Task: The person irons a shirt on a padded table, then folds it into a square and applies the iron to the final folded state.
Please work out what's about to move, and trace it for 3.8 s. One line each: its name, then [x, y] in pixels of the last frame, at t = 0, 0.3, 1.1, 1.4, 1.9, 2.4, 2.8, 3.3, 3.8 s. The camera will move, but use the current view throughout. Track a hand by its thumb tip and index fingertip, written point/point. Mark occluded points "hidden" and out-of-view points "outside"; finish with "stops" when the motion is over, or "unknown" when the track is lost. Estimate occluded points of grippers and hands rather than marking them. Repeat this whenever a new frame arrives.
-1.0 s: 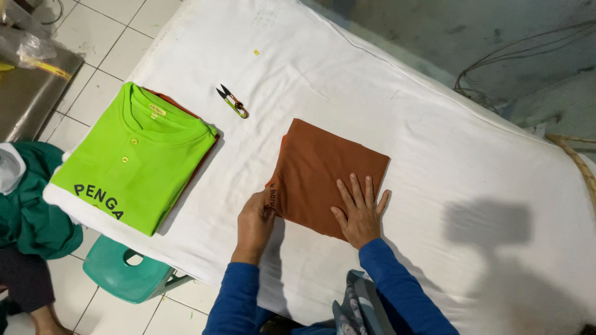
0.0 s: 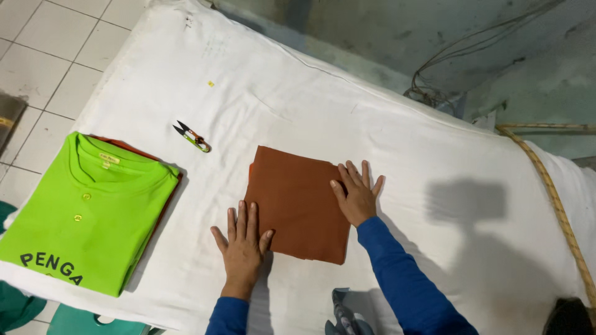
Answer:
folded orange and brown shirt: [298, 205] [295, 206] [300, 214] [360, 231] [485, 271] [420, 249] [419, 250] [435, 248] [438, 250]
left hand: [269, 235]/[251, 209] [250, 239]/[232, 234] [255, 243]/[246, 232] [303, 247]/[323, 231] [444, 204]/[461, 211] [362, 191]/[370, 185] [402, 199]/[392, 193] [408, 197]/[402, 194] [419, 196]/[399, 196]
right hand: [334, 186]/[341, 168] [272, 169]/[270, 148] [294, 178]/[295, 170] [400, 240]/[404, 224] [440, 318]/[441, 295] [422, 263]/[438, 245] [416, 263]/[434, 244] [447, 247]/[461, 231] [443, 237]/[455, 222]

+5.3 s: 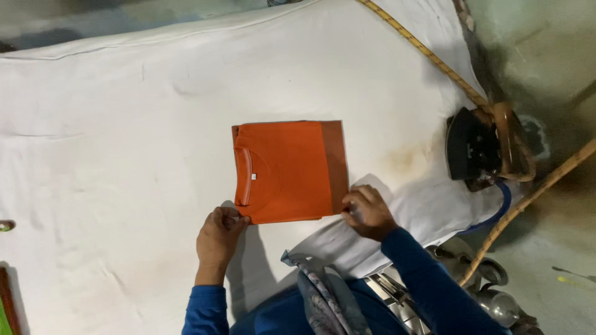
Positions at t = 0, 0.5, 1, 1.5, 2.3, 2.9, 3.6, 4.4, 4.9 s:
black steam iron with wooden handle: [481, 147] [481, 147] [476, 145] [357, 149] [255, 152] [260, 232] [374, 153] [479, 146] [459, 161]
left hand: [250, 225]/[237, 224] [246, 224]/[237, 225] [244, 224]/[236, 223] [233, 161]/[224, 152] [232, 219]/[231, 213] [189, 220]/[186, 201] [245, 213]/[220, 189] [244, 230]/[232, 222] [255, 221]/[244, 215]
right hand: [342, 214]/[344, 203] [401, 192]/[399, 185] [484, 146]/[515, 146] [369, 155]/[368, 113] [269, 159]/[263, 143] [279, 249]/[267, 230] [385, 160]/[383, 146] [488, 137]/[530, 124] [263, 136]/[256, 113]

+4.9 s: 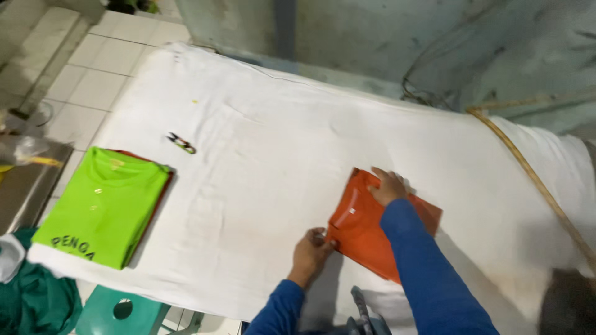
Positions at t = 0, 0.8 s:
folded orange and brown shirt: [380, 223] [52, 222]
left hand: [334, 249]/[326, 241] outside
right hand: [371, 190]/[374, 172] [132, 219]/[141, 192]

